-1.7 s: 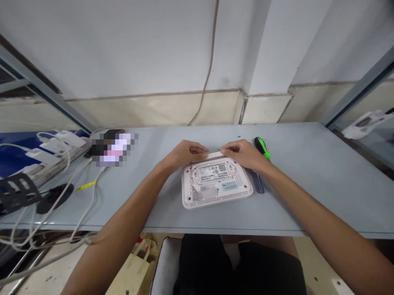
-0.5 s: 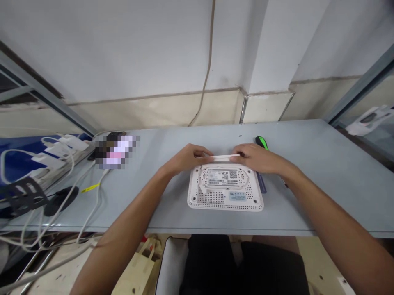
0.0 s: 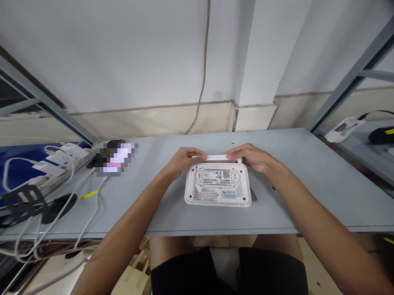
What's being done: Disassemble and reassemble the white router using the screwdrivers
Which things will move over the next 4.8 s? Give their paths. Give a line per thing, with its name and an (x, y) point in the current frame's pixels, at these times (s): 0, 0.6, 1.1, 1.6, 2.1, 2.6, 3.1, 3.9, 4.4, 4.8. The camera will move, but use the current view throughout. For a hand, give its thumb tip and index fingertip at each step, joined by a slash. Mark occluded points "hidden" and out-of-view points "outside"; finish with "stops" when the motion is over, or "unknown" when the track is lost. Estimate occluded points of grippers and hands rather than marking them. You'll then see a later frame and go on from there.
white router: (218, 181) (212, 176) (202, 170) (212, 168) (213, 168) stops
small dark screw: hidden hidden hidden hidden hidden hidden (237, 143) (233, 153) stops
left hand: (209, 159)/(207, 160) (202, 156)/(200, 157) (191, 154)/(192, 153) (200, 157)/(202, 153) (201, 149)/(202, 152) (198, 150)/(202, 153) (201, 150)/(203, 153) (202, 150)/(203, 153) (203, 150)/(204, 154) (199, 146)/(203, 152)
right hand: (225, 159)/(224, 160) (238, 144)/(236, 146) (230, 143)/(233, 144) (251, 145)/(251, 147) (248, 142)/(246, 145) (246, 148)/(241, 151) (238, 145)/(238, 143) (235, 150)/(233, 154) (235, 152)/(232, 158) (236, 153)/(231, 158)

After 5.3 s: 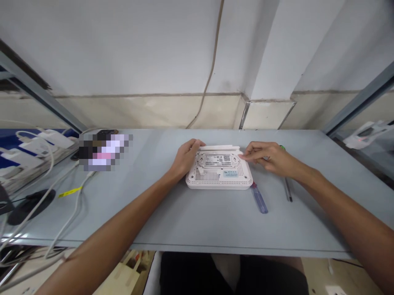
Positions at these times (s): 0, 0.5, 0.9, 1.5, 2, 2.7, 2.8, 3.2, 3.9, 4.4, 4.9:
green and black screwdriver: (284, 166) (284, 166) (284, 166) (284, 166) (284, 166) (284, 166) (284, 166) (281, 137) (264, 130) (259, 133) (252, 152)
small dark screw: hidden (242, 155) (195, 172) (195, 179) (195, 178) stops
left hand: (199, 141)/(204, 149) (199, 145)/(204, 151) (197, 143)/(202, 150) (198, 142)/(203, 150) (200, 143)/(205, 150) (204, 148)/(205, 148) (204, 148)/(206, 147) (206, 149)/(208, 148) stops
right hand: (254, 159)/(236, 161) (244, 151)/(243, 154) (197, 170)/(194, 179) (194, 177)/(197, 182) (195, 178)/(197, 182) (242, 143)/(244, 142) (261, 143)/(269, 138) (276, 127)/(275, 119) (268, 101)/(272, 80) (253, 112)/(266, 85) (257, 109)/(261, 105)

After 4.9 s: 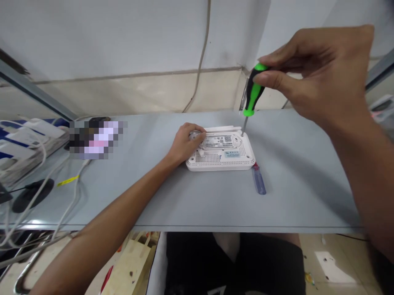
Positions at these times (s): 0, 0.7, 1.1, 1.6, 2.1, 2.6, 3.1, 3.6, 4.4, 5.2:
green and black screwdriver: (249, 112) (252, 112) (256, 107) (252, 110) (257, 108) (251, 113) (250, 115) (247, 113) (247, 109) (248, 114)
right hand: (260, 76)/(265, 69) (256, 82)/(276, 73) (258, 86)/(266, 64) (261, 83)/(264, 65) (263, 85)/(263, 69) (265, 87)/(274, 71) (258, 89)/(271, 73) (266, 87)/(261, 78) (255, 97)/(257, 72) (251, 97)/(266, 78)

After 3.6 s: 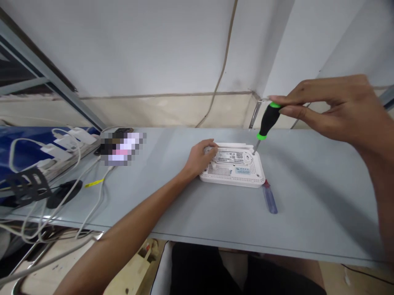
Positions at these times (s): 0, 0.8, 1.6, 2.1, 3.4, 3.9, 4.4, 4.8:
green and black screwdriver: (262, 137) (261, 134) (262, 135) (262, 136) (260, 131) (257, 132) (264, 126) (213, 147)
right hand: (276, 114)/(272, 107) (267, 121)/(269, 102) (263, 121)/(276, 107) (251, 120)/(264, 108) (255, 120)/(254, 107) (251, 123)/(257, 113) (266, 106)/(271, 86) (216, 126)/(217, 113)

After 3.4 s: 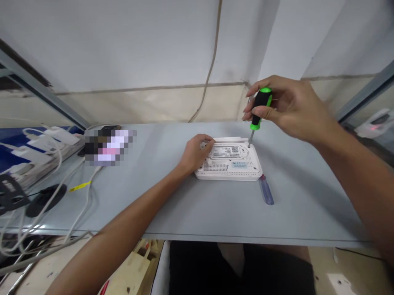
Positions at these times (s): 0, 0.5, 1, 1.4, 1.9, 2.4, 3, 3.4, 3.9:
green and black screwdriver: (255, 126) (252, 127) (259, 120) (207, 144) (202, 159) (204, 159) (206, 156) (204, 157) (202, 153)
right hand: (249, 114)/(248, 101) (245, 118)/(251, 107) (260, 98)/(266, 77) (209, 122)/(209, 108) (194, 145)/(177, 129) (206, 141)/(211, 131) (206, 148)/(202, 123) (203, 153)/(203, 128) (205, 149)/(191, 137)

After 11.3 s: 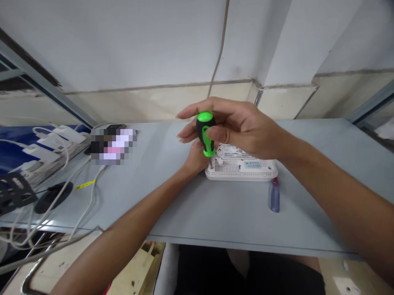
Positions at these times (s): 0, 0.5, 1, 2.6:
green and black screwdriver: (209, 152) (216, 153) (213, 157) (198, 150)
left hand: (220, 140)/(217, 144) (220, 141)/(215, 145) (222, 141)/(218, 141) (211, 138)/(213, 139)
right hand: (199, 140)/(181, 125) (203, 139)/(191, 127) (198, 136)/(180, 118) (201, 130)/(184, 105)

